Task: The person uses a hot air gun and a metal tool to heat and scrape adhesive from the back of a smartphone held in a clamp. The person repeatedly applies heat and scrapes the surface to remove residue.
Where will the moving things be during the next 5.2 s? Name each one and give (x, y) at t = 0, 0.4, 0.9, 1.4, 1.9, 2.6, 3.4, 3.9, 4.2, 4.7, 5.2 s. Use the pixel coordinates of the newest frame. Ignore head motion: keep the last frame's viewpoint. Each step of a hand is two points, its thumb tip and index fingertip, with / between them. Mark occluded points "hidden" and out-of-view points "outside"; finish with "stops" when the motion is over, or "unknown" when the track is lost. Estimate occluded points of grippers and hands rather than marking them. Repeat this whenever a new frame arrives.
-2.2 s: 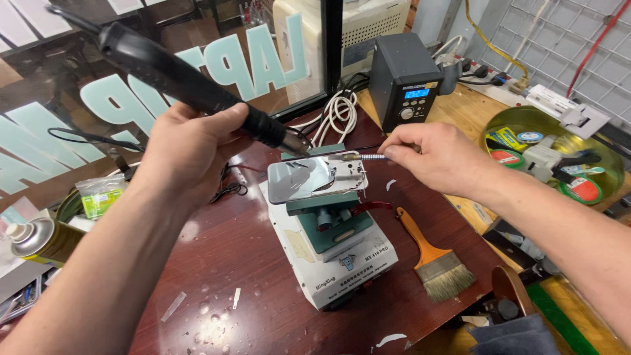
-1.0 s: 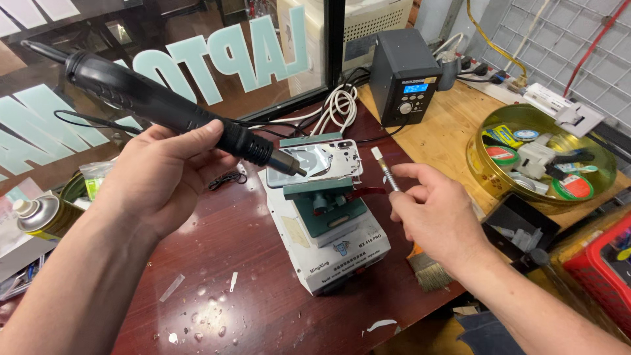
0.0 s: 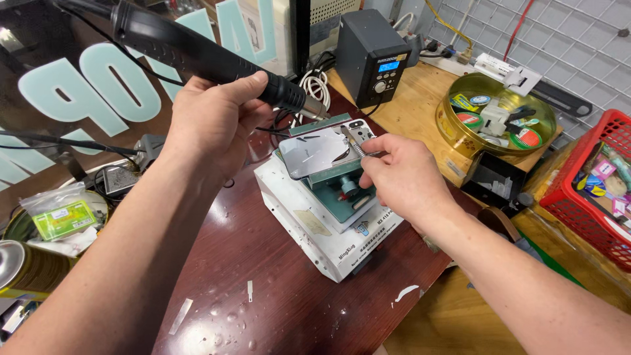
black hot air gun: (212, 61) (239, 47) (245, 47) (250, 49) (251, 46) (151, 89) (126, 168) (154, 190) (149, 184) (153, 165) (141, 157)
metal scraper tool: (358, 149) (353, 144) (353, 145) (352, 144) (352, 143) (416, 147) (382, 131) (336, 86) (356, 99) (362, 124) (387, 129)
green phone clamp: (337, 183) (337, 183) (337, 183) (337, 183) (337, 183) (337, 183) (337, 183) (347, 175) (348, 174) (346, 176) (338, 180)
left hand: (257, 76)/(247, 76) (282, 67)/(273, 62) (284, 67)/(273, 63) (290, 67)/(280, 63) (290, 69)/(283, 59) (199, 115)/(198, 113) (181, 182)/(176, 175) (210, 195)/(196, 199) (206, 191)/(198, 190) (205, 180)/(198, 176) (194, 174)/(186, 170)
right hand: (365, 165)/(361, 153) (359, 156)/(362, 148) (361, 160)/(362, 151) (364, 159)/(360, 156) (366, 160)/(361, 154) (396, 168)/(398, 168) (378, 152)/(374, 151) (340, 99)/(338, 106) (357, 123)/(358, 125) (367, 139)/(363, 144) (379, 157)/(381, 156)

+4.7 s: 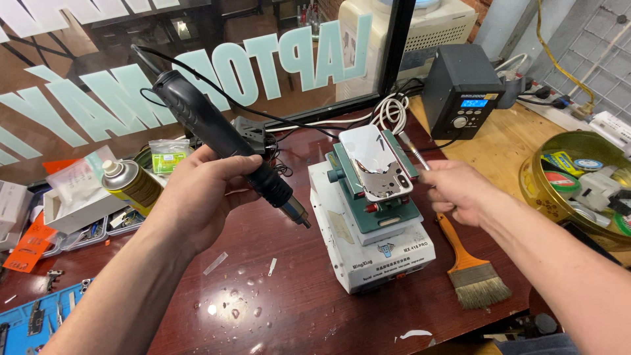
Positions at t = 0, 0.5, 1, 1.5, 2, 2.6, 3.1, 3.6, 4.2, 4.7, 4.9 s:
black hot air gun: (222, 136) (216, 128) (225, 120) (269, 63) (309, 66) (316, 62) (316, 58) (317, 64) stops
metal scraper tool: (417, 155) (442, 167) (439, 177) (413, 186) (406, 184) (414, 187) (411, 191) (409, 188) (409, 185) (406, 181) (404, 183)
left hand: (254, 159)/(251, 155) (249, 153)/(244, 148) (258, 146)/(257, 142) (310, 86)/(302, 83) (347, 96)/(337, 90) (349, 94)/(343, 87) (351, 88)/(346, 81) (352, 91)/(347, 83) stops
right hand: (418, 170)/(412, 175) (425, 191)/(428, 192) (425, 199)/(436, 200) (419, 206)/(420, 189) (417, 201)/(411, 191) (425, 202)/(425, 192) (425, 199)/(420, 191) (421, 195)/(414, 190) stops

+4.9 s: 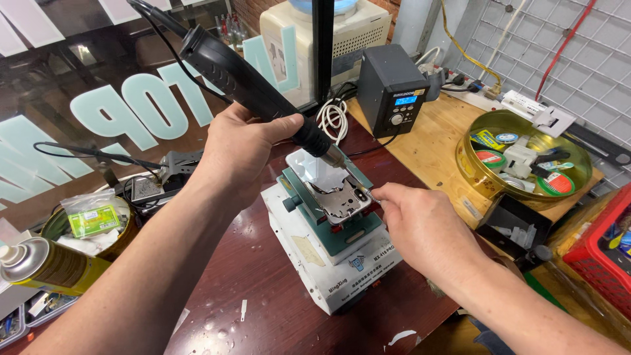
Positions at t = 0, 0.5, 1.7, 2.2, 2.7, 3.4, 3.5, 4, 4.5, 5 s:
black hot air gun: (254, 94) (261, 94) (257, 86) (251, 93) (249, 99) (249, 103) (249, 101) (244, 102) (244, 97) (248, 96)
left hand: (296, 116)/(293, 108) (303, 119)/(298, 112) (299, 115)/(292, 109) (293, 120)/(285, 116) (292, 132)/(285, 123) (290, 133)/(284, 125) (289, 132)/(281, 123) stops

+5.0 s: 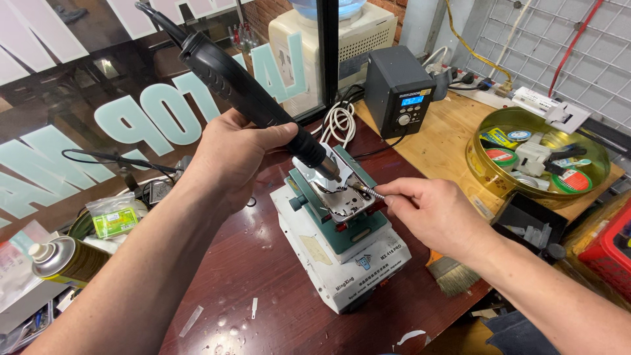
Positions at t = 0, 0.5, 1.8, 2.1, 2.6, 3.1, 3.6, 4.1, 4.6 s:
black hot air gun: (251, 101) (247, 104) (216, 101) (189, 103) (223, 100) (239, 99) (258, 94) (208, 102) (184, 126)
metal scraper tool: (373, 192) (378, 194) (354, 195) (382, 184) (370, 185) (368, 182) (368, 185) (365, 185) (339, 205)
left hand: (290, 129)/(283, 123) (287, 130)/(279, 127) (259, 127)/(254, 125) (233, 116)/(226, 116) (265, 119)/(255, 120) (278, 117)/(269, 116) (294, 113)/(287, 109) (251, 119)/(244, 116) (233, 141)/(225, 137)
right hand: (388, 203)/(382, 194) (394, 202)/(383, 196) (372, 205)/(373, 198) (396, 196)/(393, 184) (385, 195)/(380, 191) (382, 193)/(380, 187) (381, 195)/(376, 194) (374, 194)/(372, 188) (353, 212)/(346, 203)

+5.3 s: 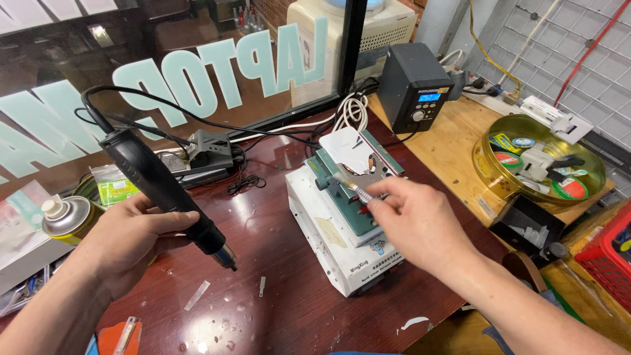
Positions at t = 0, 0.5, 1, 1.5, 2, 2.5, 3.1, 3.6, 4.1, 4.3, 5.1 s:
black hot air gun: (163, 192) (167, 164) (190, 169) (188, 168) (190, 132) (278, 58) (309, 55) (310, 52) (316, 52) (314, 55) (285, 59)
metal scraper tool: (361, 192) (395, 198) (399, 194) (396, 183) stops
left hand: (191, 214)/(190, 211) (197, 184)/(192, 183) (216, 189)/(216, 188) (214, 188)/(214, 185) (221, 148)/(217, 146) (314, 85)/(308, 83) (341, 87)/(334, 78) (341, 88)/(336, 78) (347, 85)/(340, 75) (345, 87)/(338, 77) (321, 96)/(315, 85)
right hand: (371, 207)/(369, 197) (406, 215)/(404, 203) (407, 205)/(399, 199) (410, 197)/(409, 187) (412, 187)/(406, 183) (410, 188)/(400, 184) (412, 188)/(401, 185) (411, 188)/(408, 190) stops

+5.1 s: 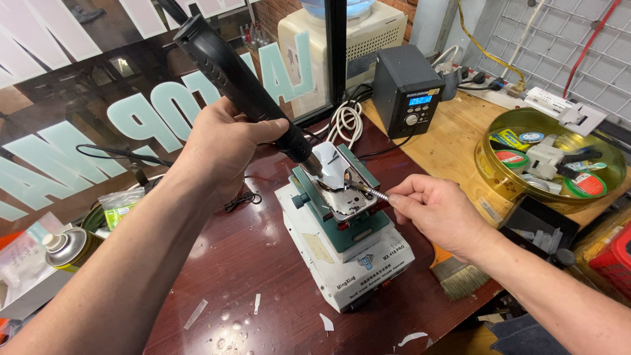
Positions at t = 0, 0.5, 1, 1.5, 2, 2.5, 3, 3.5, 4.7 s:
black hot air gun: (243, 91) (236, 93) (263, 87) (260, 89) (261, 87) (261, 84) (255, 86) (269, 81) (285, 76)
metal scraper tool: (377, 193) (376, 194) (376, 195) (375, 194) (376, 194) (375, 193) (390, 180) (378, 185) (371, 185)
left hand: (282, 122)/(277, 111) (276, 127)/(271, 115) (300, 123)/(297, 107) (297, 124)/(295, 111) (298, 123)/(295, 107) (298, 120)/(297, 106) (291, 119)/(288, 108) (304, 107)/(298, 96) (313, 103)/(308, 95)
right hand: (393, 202)/(389, 204) (393, 202)/(389, 205) (391, 201)/(388, 205) (391, 201)/(387, 204) (393, 201)/(387, 204) (392, 201)/(388, 202) (398, 191)/(399, 180) (393, 194)/(391, 189) (381, 196)/(390, 196)

